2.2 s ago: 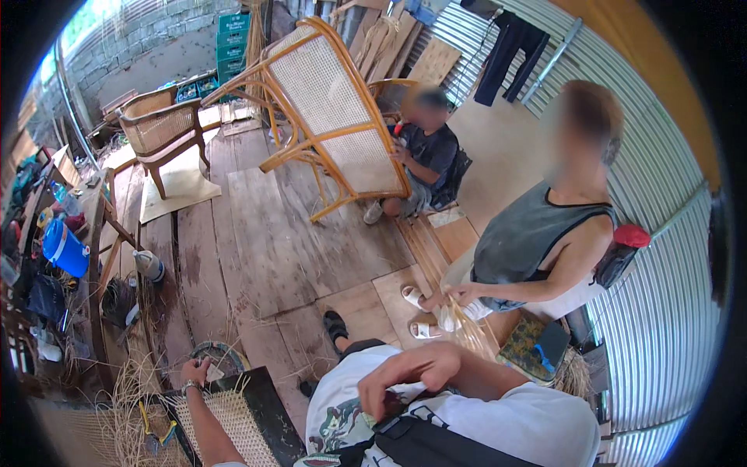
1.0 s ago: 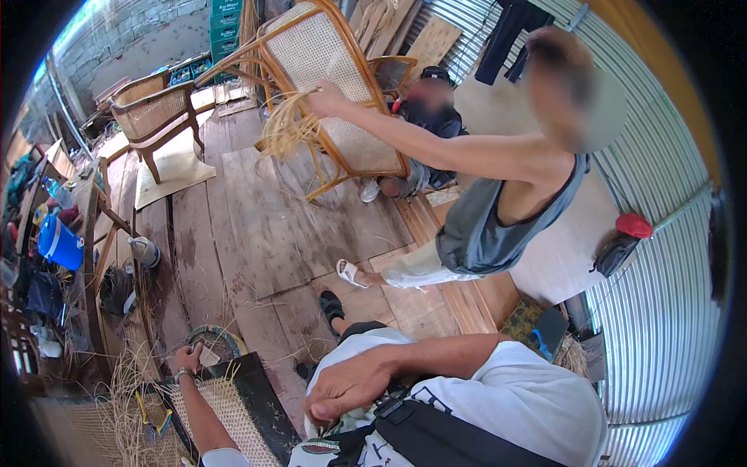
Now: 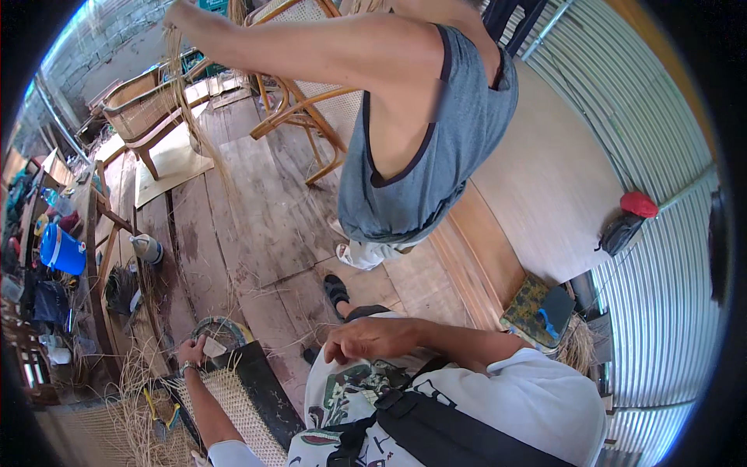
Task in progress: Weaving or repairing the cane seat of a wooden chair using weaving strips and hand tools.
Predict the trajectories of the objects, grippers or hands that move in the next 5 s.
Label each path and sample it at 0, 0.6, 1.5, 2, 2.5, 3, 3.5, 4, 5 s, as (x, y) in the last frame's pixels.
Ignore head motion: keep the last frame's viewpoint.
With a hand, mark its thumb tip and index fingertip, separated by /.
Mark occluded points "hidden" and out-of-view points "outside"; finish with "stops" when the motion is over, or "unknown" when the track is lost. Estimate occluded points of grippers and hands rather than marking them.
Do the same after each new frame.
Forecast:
thin cane weaving strip: hidden (217, 343) (217, 403) (196, 386) (219, 376) (220, 375) (219, 376) (205, 397) (225, 382)
small metal weaving pick: hidden hidden (247, 433) (235, 420) (229, 406) (223, 393) hidden hidden hidden
left hand: (203, 339)/(196, 352) (204, 396)/(203, 397) (238, 422)/(241, 423) (229, 410)/(230, 411) (228, 391)/(229, 390) (221, 400)/(226, 403) (220, 395)/(223, 399) (210, 408)/(217, 419) (226, 396)/(230, 403)
right hand: (344, 349)/(339, 364) (310, 362)/(307, 353) (219, 397)/(214, 393) (176, 386)/(179, 385) (214, 381)/(214, 376) (207, 372)/(211, 368) (211, 374)/(213, 371) (192, 397)/(192, 390) (216, 384)/(217, 377)

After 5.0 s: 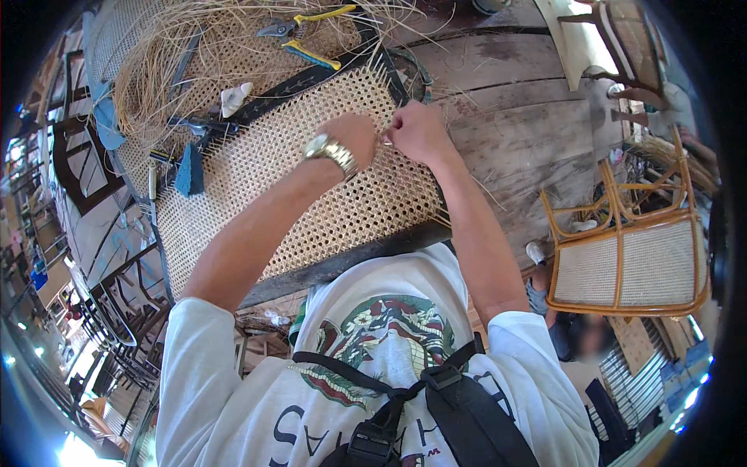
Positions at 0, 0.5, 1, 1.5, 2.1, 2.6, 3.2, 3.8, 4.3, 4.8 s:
thin cane weaving strip: (385, 137) (372, 135) (360, 107) (378, 132) (377, 131) (330, 99) (369, 130) (367, 127) (318, 126) (392, 146)
left hand: (368, 142)/(353, 142) (350, 126)/(327, 136) (336, 103)/(316, 116) (354, 134)/(339, 136) (367, 128)/(346, 146) (314, 98)/(285, 113) (349, 133)/(331, 134) (363, 127)/(340, 143) (245, 103)/(227, 116) (352, 131)/(330, 128)
right hand: (388, 132)/(395, 130) (386, 143)/(392, 136) (366, 113)/(373, 122) (386, 124)/(396, 126) (377, 134)/(383, 131) (347, 98)/(346, 106) (375, 127)/(390, 124) (366, 132)/(374, 128) (390, 144)/(397, 129) (396, 144)/(400, 141)

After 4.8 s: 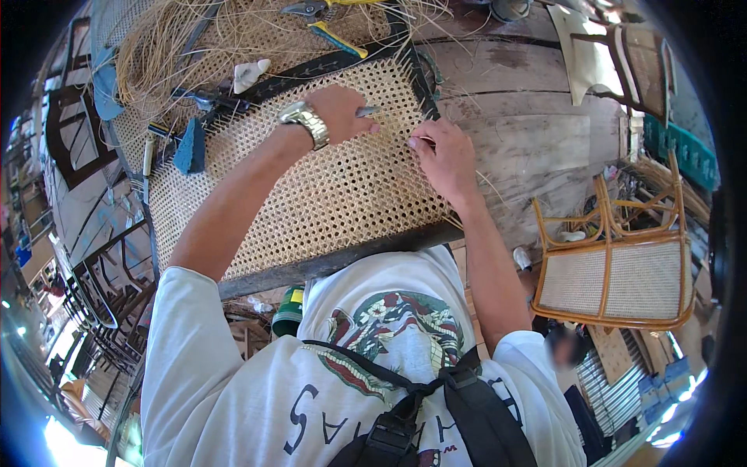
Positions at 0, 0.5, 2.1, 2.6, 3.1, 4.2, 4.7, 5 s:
thin cane weaving strip: (409, 142) (396, 150) (378, 118) (372, 118) (299, 60) (371, 118) (366, 115) (286, 88)
small metal weaving pick: (368, 111) (286, 82) hidden hidden hidden hidden hidden hidden
left hand: (369, 123)/(345, 117) (297, 94)/(273, 95) (353, 120)/(342, 121) (371, 111)/(342, 130) (265, 48)/(229, 60) (343, 122)/(340, 122) (364, 111)/(334, 132) (257, 75)/(234, 85)
right hand: (413, 141)/(417, 138) (406, 149)/(414, 143) (398, 112)/(400, 114) (378, 124)/(383, 122) (338, 77)/(338, 91) (386, 105)/(390, 109) (369, 120)/(374, 118) (369, 114)/(374, 114)

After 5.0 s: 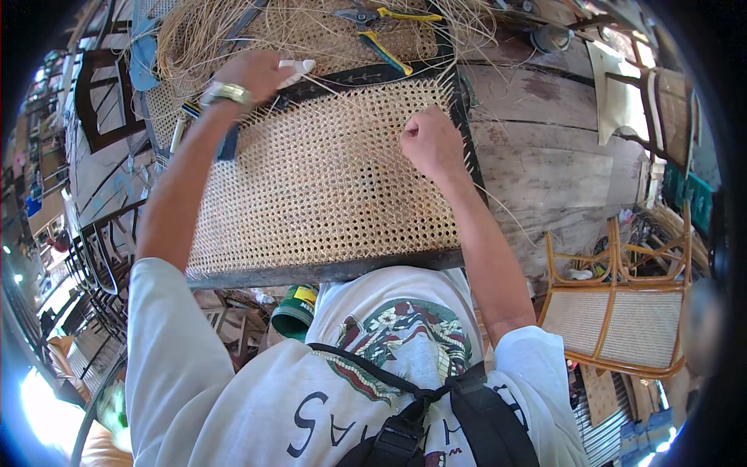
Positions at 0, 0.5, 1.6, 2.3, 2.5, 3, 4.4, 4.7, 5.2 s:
thin cane weaving strip: (333, 91) (400, 112) (395, 127) (392, 117) (391, 123) (384, 119) (386, 116) (388, 121) (386, 115)
small metal weaving pick: hidden (358, 92) hidden (371, 115) (375, 122) (377, 120) hidden hidden hidden
left hand: (307, 74)/(282, 79) (356, 93)/(340, 100) (384, 119)/(353, 125) (366, 112)/(354, 113) (368, 118)/(357, 116) (374, 114)/(356, 121) (360, 114)/(349, 110) (358, 122)/(353, 119) (377, 112)/(352, 125)
right hand: (409, 131)/(413, 132) (404, 114)/(410, 118) (402, 127)/(405, 126) (397, 114)/(403, 118) (403, 119)/(407, 123) (388, 121)/(395, 124) (399, 112)/(406, 117) (399, 115)/(404, 119) (384, 116)/(394, 116)

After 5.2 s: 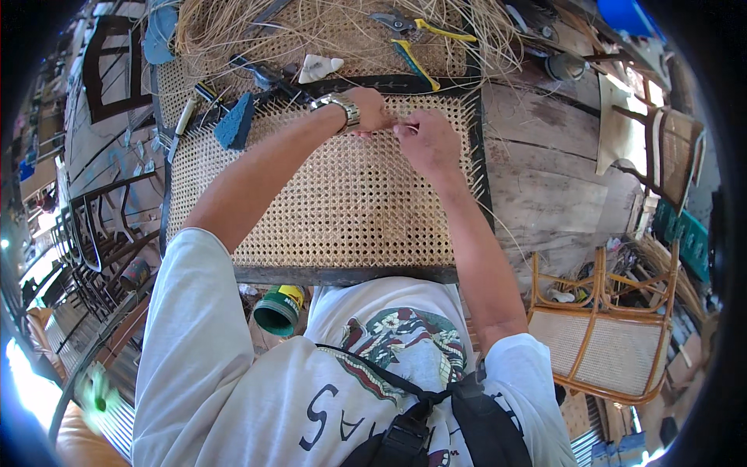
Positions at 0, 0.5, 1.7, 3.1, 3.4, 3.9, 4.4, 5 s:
thin cane weaving strip: (404, 126) (332, 68) (393, 121) (349, 87) (360, 90) (396, 114) (385, 115) (396, 115)
small metal weaving pick: hidden hidden (383, 120) hidden (322, 86) (350, 101) (377, 117) hidden
left hand: (395, 121)/(369, 131) (247, 40)/(239, 40) (379, 115)/(365, 119) (309, 57)/(289, 64) (317, 88)/(307, 95) (363, 106)/(353, 106) (375, 108)/(363, 117) (369, 117)/(364, 114)
right hand: (402, 126)/(412, 128) (395, 121)/(395, 117) (401, 120)/(408, 125) (393, 121)/(396, 117) (370, 106)/(374, 101) (407, 115)/(413, 116) (390, 117)/(396, 119) (402, 118)/(407, 122)

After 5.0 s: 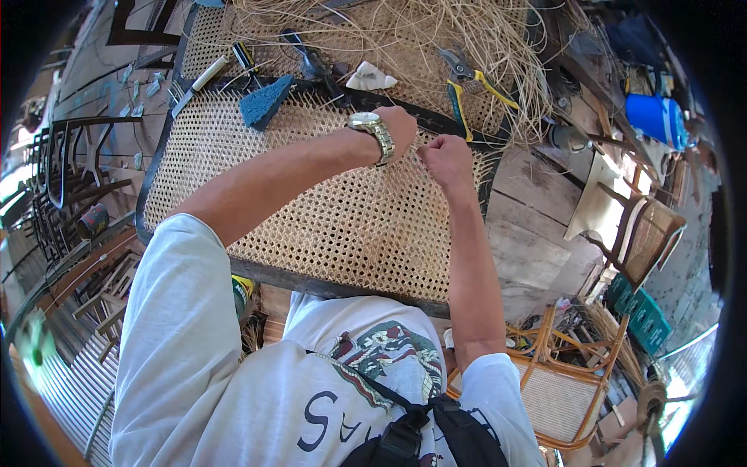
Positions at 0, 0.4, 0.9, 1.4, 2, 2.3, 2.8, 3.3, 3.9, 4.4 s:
thin cane weaving strip: (418, 147) (417, 150) (416, 147) (418, 148) (398, 112) (407, 130) (413, 140) (405, 134) (374, 105) (404, 128)
small metal weaving pick: hidden hidden hidden hidden (374, 116) (391, 126) hidden hidden (318, 49) hidden
left hand: (394, 141)/(390, 137) (393, 143)/(389, 137) (398, 141)/(391, 133) (403, 138)/(377, 131) (369, 111)/(355, 110) (387, 124)/(375, 119) (393, 127)/(386, 121) (400, 128)/(379, 125) (322, 56)/(307, 61) (388, 114)/(379, 111)
right hand: (423, 152)/(426, 157) (421, 152)/(424, 155) (419, 150)/(426, 153) (411, 148)/(419, 148) (399, 129)/(402, 129) (410, 136)/(413, 139) (424, 141)/(428, 142) (408, 140)/(413, 143) (394, 128)/(396, 123) (407, 129)/(413, 133)

